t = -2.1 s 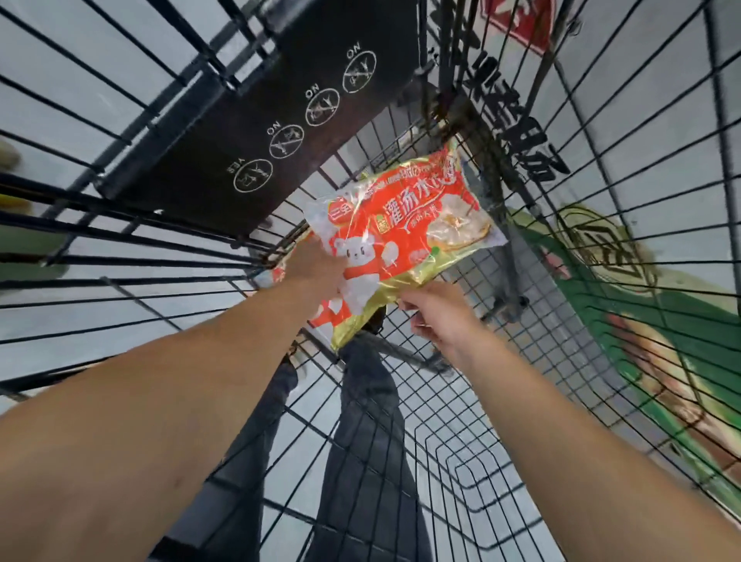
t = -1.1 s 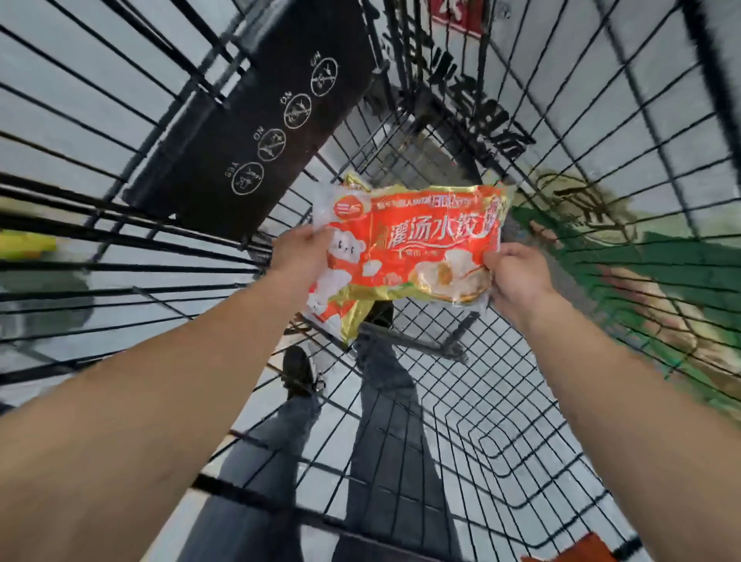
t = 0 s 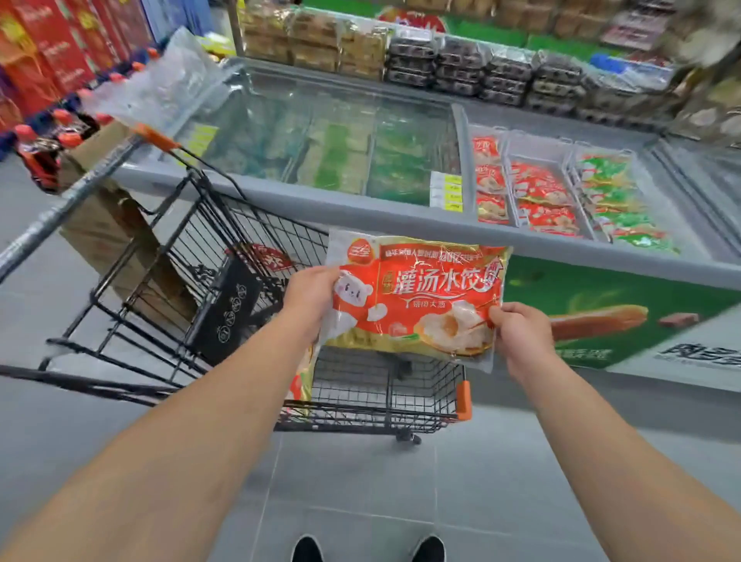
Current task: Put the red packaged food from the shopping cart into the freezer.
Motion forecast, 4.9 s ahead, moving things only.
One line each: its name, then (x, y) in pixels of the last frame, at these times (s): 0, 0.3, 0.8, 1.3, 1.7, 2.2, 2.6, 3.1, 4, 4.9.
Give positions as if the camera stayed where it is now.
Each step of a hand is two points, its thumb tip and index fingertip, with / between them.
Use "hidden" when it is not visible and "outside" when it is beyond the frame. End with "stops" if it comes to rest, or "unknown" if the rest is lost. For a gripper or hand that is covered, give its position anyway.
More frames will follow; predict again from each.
red dumpling packet: (417, 295) (525, 301) (645, 297) (591, 245) (561, 197) (523, 199) (499, 220) (489, 225) (501, 222) (501, 222)
left hand: (347, 277)/(351, 282) (458, 273)/(463, 277) (582, 258)/(586, 269) (541, 222)/(528, 235) (535, 176)/(518, 190) (500, 182)/(497, 192) (493, 223)/(472, 204) (494, 234)/(469, 212) (531, 188)/(513, 184) (527, 230)/(493, 207)
right hand: (488, 311)/(483, 313) (590, 324)/(587, 322) (693, 312)/(696, 310) (633, 248)/(633, 247) (591, 206)/(592, 205) (547, 209)/(548, 206) (516, 224)/(511, 212) (509, 241)/(496, 214) (556, 199)/(552, 183) (563, 240)/(549, 213)

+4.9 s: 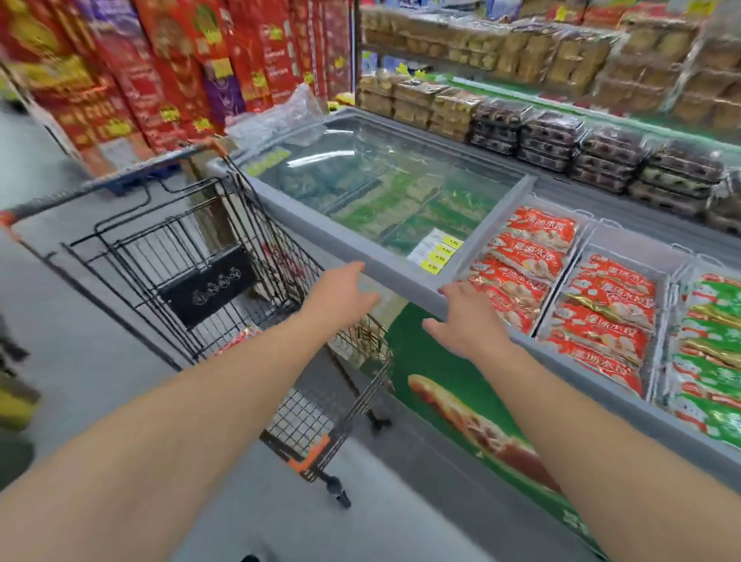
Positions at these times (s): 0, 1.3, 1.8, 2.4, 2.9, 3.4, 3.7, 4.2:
red dumpling packet: (237, 341) (237, 341) (238, 345) (272, 353) (289, 360) (282, 347) (264, 309) (255, 301)
left hand: (378, 290)/(363, 257) (195, 315)/(192, 310) (236, 337)/(230, 334) (255, 344)/(255, 340) (253, 343)/(254, 348) (254, 333)/(252, 334) (239, 289)/(230, 293) (231, 269)/(221, 269)
right hand: (425, 320)/(442, 289) (238, 332)/(258, 324) (260, 337)/(272, 336) (299, 351)/(300, 357) (309, 377)/(307, 376) (309, 368)/(306, 364) (297, 343)/(289, 338) (301, 351)/(289, 345)

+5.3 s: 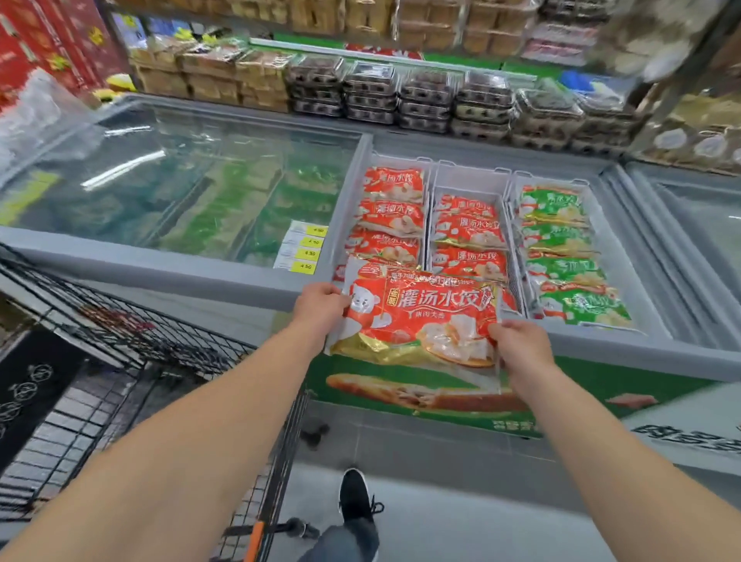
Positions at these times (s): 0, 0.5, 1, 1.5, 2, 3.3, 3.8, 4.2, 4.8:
red dumpling packet: (419, 319) (424, 240) (414, 220) (397, 235) (386, 235) stops
left hand: (347, 296)/(346, 302) (375, 231)/(375, 231) (376, 215)/(379, 217) (391, 246)/(371, 230) (382, 247)/(359, 232) (378, 294)/(374, 260) (396, 239)/(382, 222) (393, 216)/(382, 205) (397, 229)/(386, 215)
right hand: (489, 327)/(482, 331) (468, 245)/(465, 250) (448, 222)/(449, 225) (409, 252)/(409, 229) (400, 247)/(398, 224) (395, 298)/(394, 264) (401, 254)/(409, 232) (406, 227)/(409, 210) (398, 230)/(398, 220)

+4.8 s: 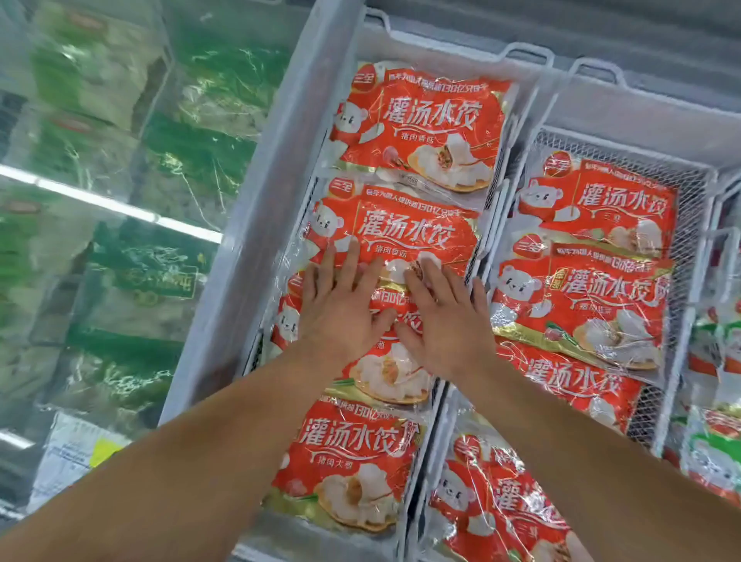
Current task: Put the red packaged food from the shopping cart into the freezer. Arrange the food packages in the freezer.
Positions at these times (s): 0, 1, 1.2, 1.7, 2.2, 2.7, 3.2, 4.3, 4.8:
red dumpling packet: (344, 461) (344, 461) (344, 461) (344, 461) (344, 461) (340, 455) (313, 443) stops
red dumpling packet: (368, 336) (373, 348) (373, 348) (373, 348) (367, 346) (357, 324) stops
left hand: (396, 303)/(381, 249) (388, 229)/(371, 193) (403, 160)/(398, 121) (429, 155)/(400, 92) (384, 288)/(373, 238) (324, 477)/(336, 407) (443, 501)/(442, 454) (551, 416)/(545, 366) (565, 341)/(575, 267)
right hand: (396, 315)/(409, 265) (433, 224)/(439, 204) (444, 164)/(453, 131) (434, 179)/(471, 103) (414, 315)/(427, 272) (356, 505)/(363, 432) (520, 551)/(552, 474) (571, 427)/(580, 386) (574, 356)/(620, 291)

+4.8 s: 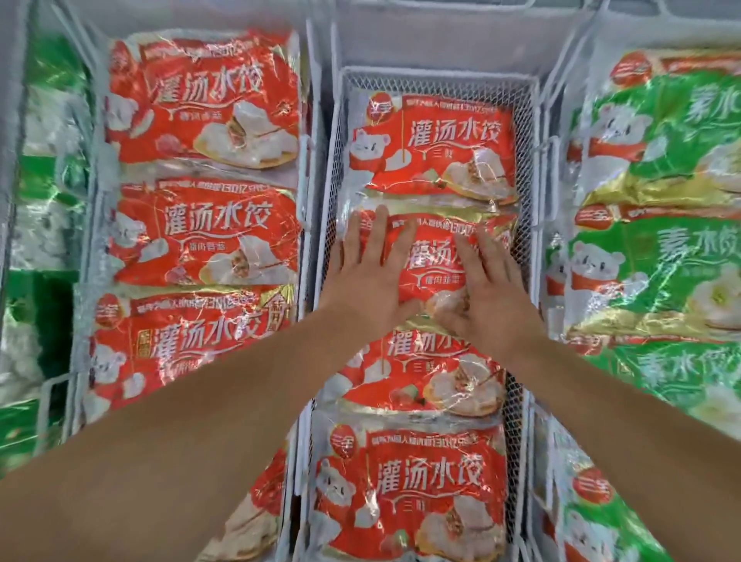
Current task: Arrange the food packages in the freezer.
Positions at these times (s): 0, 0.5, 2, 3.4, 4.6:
left hand: (422, 297)/(407, 216) (424, 211)/(403, 161) (663, 172)/(650, 59) (647, 428)/(649, 361) (661, 551)/(674, 460)
right hand: (437, 310)/(463, 231) (443, 220)/(464, 181) (674, 166)/(739, 90) (676, 426)/(682, 365) (678, 554)/(701, 470)

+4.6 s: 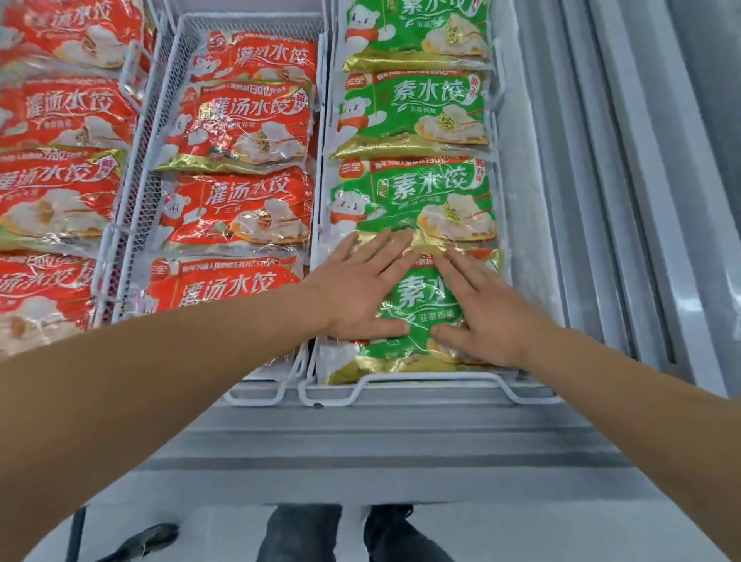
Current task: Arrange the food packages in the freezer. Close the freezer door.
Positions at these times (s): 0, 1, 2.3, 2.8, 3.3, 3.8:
sliding glass freezer door: hidden outside outside outside outside (251, 107)
left hand: (410, 321)/(415, 244) outside outside (82, 354)/(97, 250) (363, 361)/(386, 254) (552, 363)/(575, 256)
right hand: (428, 326)/(437, 249) outside outside (83, 243)/(123, 198) (400, 243)/(393, 187) (598, 238)/(575, 191)

